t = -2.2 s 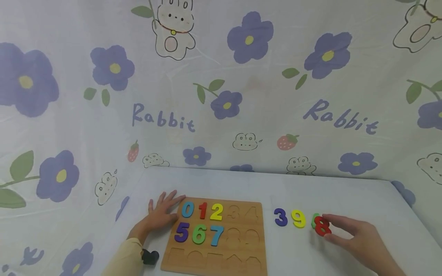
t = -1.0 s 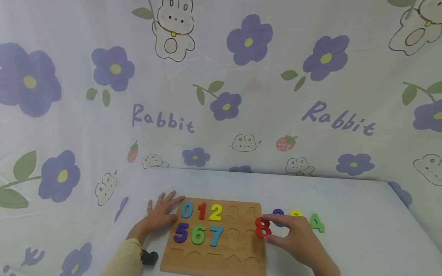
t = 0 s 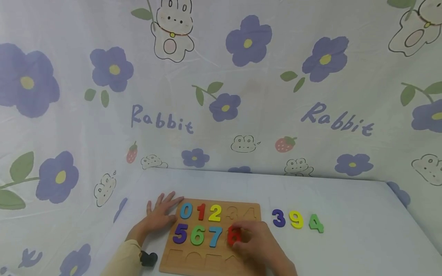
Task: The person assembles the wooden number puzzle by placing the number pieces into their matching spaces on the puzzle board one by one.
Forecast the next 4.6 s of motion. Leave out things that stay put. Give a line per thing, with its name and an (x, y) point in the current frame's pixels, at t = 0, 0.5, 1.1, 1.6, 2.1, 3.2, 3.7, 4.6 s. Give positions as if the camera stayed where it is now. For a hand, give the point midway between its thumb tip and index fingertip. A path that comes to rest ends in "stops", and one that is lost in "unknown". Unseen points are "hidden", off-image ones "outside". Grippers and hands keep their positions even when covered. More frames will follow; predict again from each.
right hand: (234, 228) (231, 231) (259, 216) (302, 212) (320, 213) (314, 214) (310, 215) (305, 217)

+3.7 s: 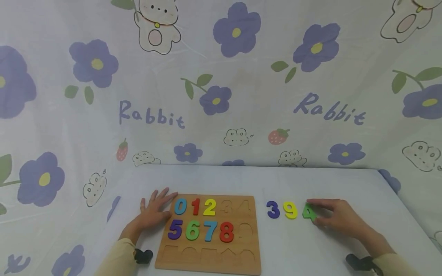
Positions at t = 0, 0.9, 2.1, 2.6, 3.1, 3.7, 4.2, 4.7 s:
green number 4 piece: (309, 212) (302, 216) (268, 203) (254, 204) (248, 206) (244, 207) stops
right hand: (304, 205) (299, 207) (268, 196) (255, 196) (249, 199) (245, 201) (245, 201) (251, 197)

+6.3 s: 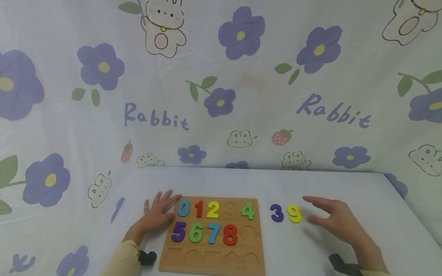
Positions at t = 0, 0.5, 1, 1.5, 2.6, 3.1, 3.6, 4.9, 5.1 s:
yellow number 9 piece: (294, 214) (294, 214) (294, 213) (296, 213) (270, 226) (258, 232) (251, 235) stops
right hand: (300, 202) (292, 206) (291, 206) (293, 205) (269, 218) (257, 223) (250, 227) (273, 206) (283, 202)

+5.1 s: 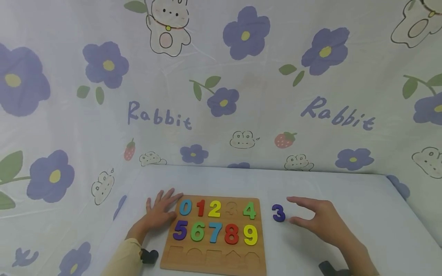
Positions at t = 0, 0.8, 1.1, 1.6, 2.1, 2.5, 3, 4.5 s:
purple number 3 piece: (278, 213) (278, 213) (278, 213) (278, 214) (278, 213) (274, 209) (259, 205) (232, 210)
right hand: (284, 203) (284, 203) (279, 204) (275, 206) (276, 205) (272, 201) (258, 198) (232, 203)

